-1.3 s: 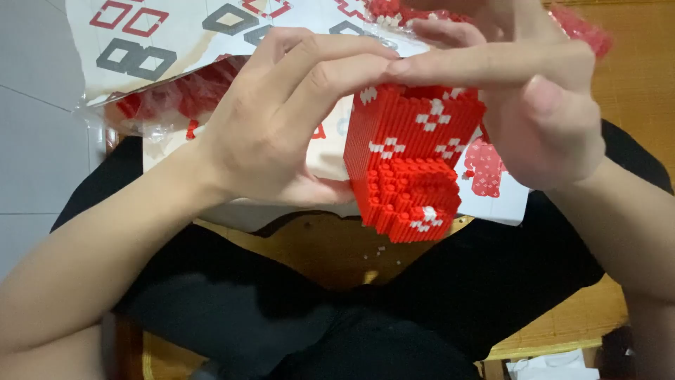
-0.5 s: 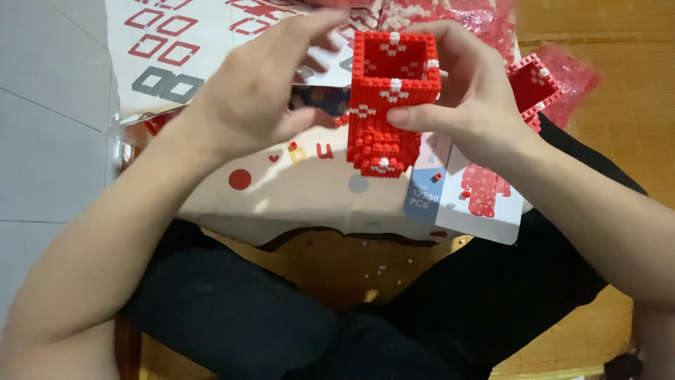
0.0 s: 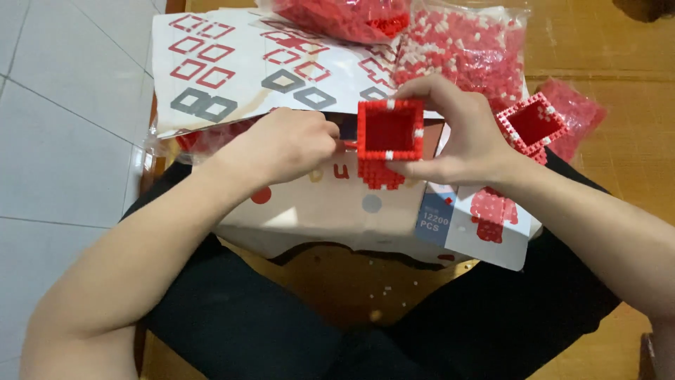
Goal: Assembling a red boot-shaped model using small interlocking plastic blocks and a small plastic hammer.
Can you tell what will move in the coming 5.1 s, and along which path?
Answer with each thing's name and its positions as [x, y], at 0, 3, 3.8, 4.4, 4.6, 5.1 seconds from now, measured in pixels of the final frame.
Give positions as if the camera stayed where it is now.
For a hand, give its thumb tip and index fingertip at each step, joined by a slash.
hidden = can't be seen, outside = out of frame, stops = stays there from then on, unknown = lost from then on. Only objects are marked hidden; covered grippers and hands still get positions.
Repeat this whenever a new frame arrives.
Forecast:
red block boot model: [388, 139] [385, 163] stops
right hand: [399, 163]/[400, 98] [569, 167]/[583, 162] outside [478, 63]/[459, 66] [480, 61]/[459, 66] [427, 32]/[431, 49]

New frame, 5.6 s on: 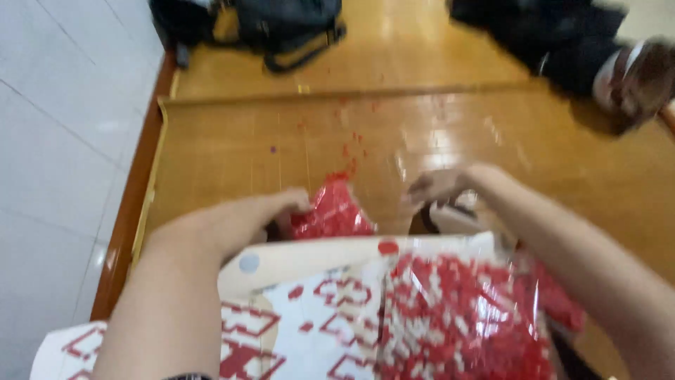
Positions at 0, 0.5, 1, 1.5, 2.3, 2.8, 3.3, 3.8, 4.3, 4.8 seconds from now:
open zip bag of red blocks: [332, 211] [336, 211] [346, 198] [350, 354] hidden hidden hidden outside outside outside
left hand: [316, 209]/[305, 207] [311, 200]/[317, 202] [309, 191]/[315, 184] [278, 156]/[279, 161] outside outside unknown
right hand: [407, 202]/[413, 195] [412, 208]/[417, 199] [413, 186]/[416, 151] [386, 118]/[369, 90] [464, 367]/[417, 347] [455, 339]/[423, 328] outside [496, 318]/[466, 309] [468, 308]/[459, 279] outside

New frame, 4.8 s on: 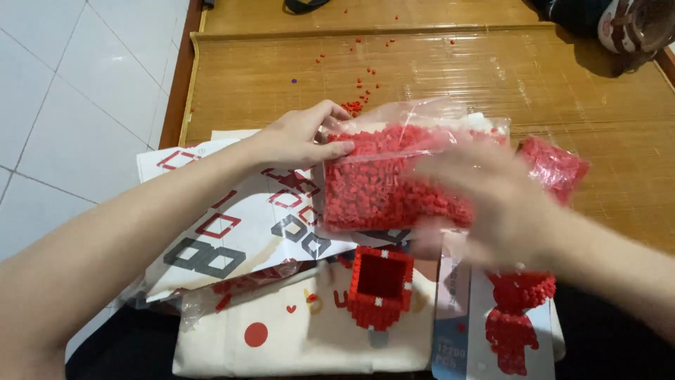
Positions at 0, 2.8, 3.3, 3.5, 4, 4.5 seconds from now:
red block boot model: [380, 286] [380, 286] [380, 286] [376, 293] [371, 279] [370, 276]
open zip bag of red blocks: [392, 172] [380, 183] stops
left hand: [347, 148]/[343, 116] [115, 267]/[109, 175] [354, 312]/[358, 237] [349, 304]/[361, 243] [317, 284]/[322, 230] [322, 259]/[321, 251]
right hand: [419, 209]/[409, 156] [672, 127]/[631, 74] [409, 308]/[397, 222] [401, 306]/[385, 230] [398, 286]/[382, 229] [387, 286]/[377, 224]

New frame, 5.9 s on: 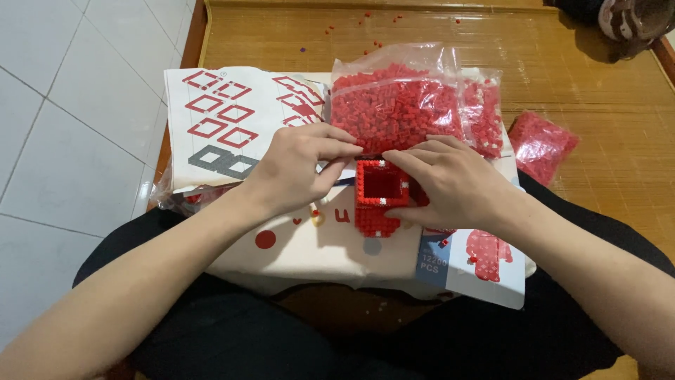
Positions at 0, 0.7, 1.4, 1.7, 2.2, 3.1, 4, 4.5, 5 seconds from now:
red block boot model: [380, 194] [403, 202] [407, 203] [419, 204] [419, 207] [407, 175] [386, 193] [391, 199] [388, 188]
left hand: [342, 160]/[358, 155] [362, 173]/[365, 150] [341, 173]/[375, 155] [355, 217]/[384, 143] [382, 220]/[382, 140] [393, 209]/[384, 127] [402, 231]/[401, 142] [367, 172]/[395, 154] [365, 164]/[372, 166]
right hand: [396, 213]/[389, 156] [415, 229]/[409, 155] [420, 229]/[409, 156] [435, 220]/[418, 149] [459, 193]/[397, 129] [418, 190]/[391, 119] [390, 207]/[400, 133] [399, 208]/[403, 145] [387, 201]/[392, 139]

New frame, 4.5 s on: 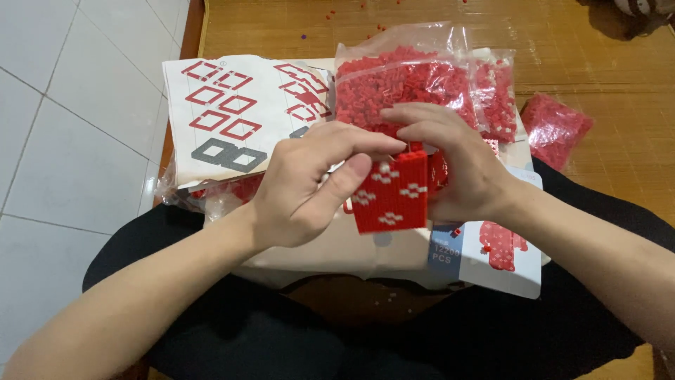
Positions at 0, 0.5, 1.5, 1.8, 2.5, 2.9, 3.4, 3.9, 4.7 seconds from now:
red block boot model: [390, 192] [386, 182] [382, 197] [380, 185] stops
small white plastic hammer: [323, 191] [323, 191] [320, 187] [319, 187] [332, 176] [323, 175] [317, 212] [312, 220] [305, 236]
left hand: [363, 165]/[392, 146] [362, 157]/[370, 159] [366, 214]/[362, 200] [301, 205]/[293, 191] [303, 203]/[303, 189] [296, 202]/[305, 192] [288, 230]/[277, 228] [279, 223]/[290, 223] [298, 237]/[289, 262]
right hand: [399, 202]/[401, 137] [387, 194]/[390, 131] [367, 222]/[386, 205] [364, 207]/[386, 191] [368, 216]/[371, 150] [365, 218]/[370, 151] [369, 218]/[370, 150] [363, 212]/[369, 150] [365, 208]/[373, 147]

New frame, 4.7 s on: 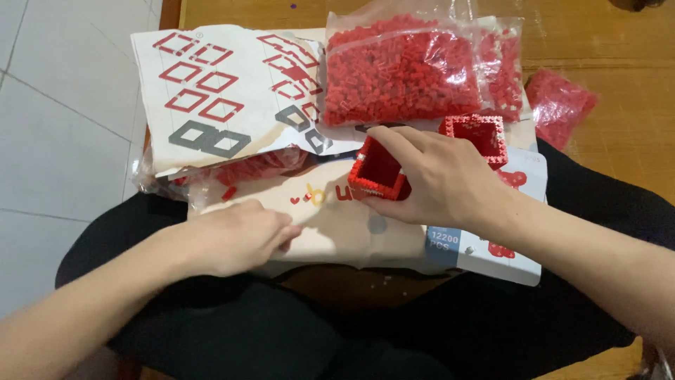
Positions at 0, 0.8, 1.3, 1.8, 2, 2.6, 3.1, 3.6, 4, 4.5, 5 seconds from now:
red block boot model: [378, 171] [380, 172] [380, 172] [385, 166] [386, 166] [382, 164] [396, 170] [515, 66] [463, 111] [420, 194] [384, 191]
small white plastic hammer: [299, 224] [304, 192] [298, 202] [288, 220] stops
left hand: [292, 224]/[283, 250] [288, 214]/[273, 211] [358, 200]/[361, 188] [374, 185]/[365, 174] [375, 185]/[362, 171] [376, 184]/[364, 175] [329, 181]/[334, 178] [353, 190]/[354, 181] [385, 175]/[403, 163] [360, 168]/[368, 155] [351, 147]/[359, 139]
right hand: [364, 194]/[373, 128] [365, 195]/[374, 131] [371, 205]/[361, 137] [371, 198]/[381, 178] [371, 197]/[376, 178] [366, 197]/[384, 180] [398, 194]/[394, 136] [528, 89]/outside [484, 156]/[539, 10] [444, 236]/[424, 136] [386, 222]/[374, 153]

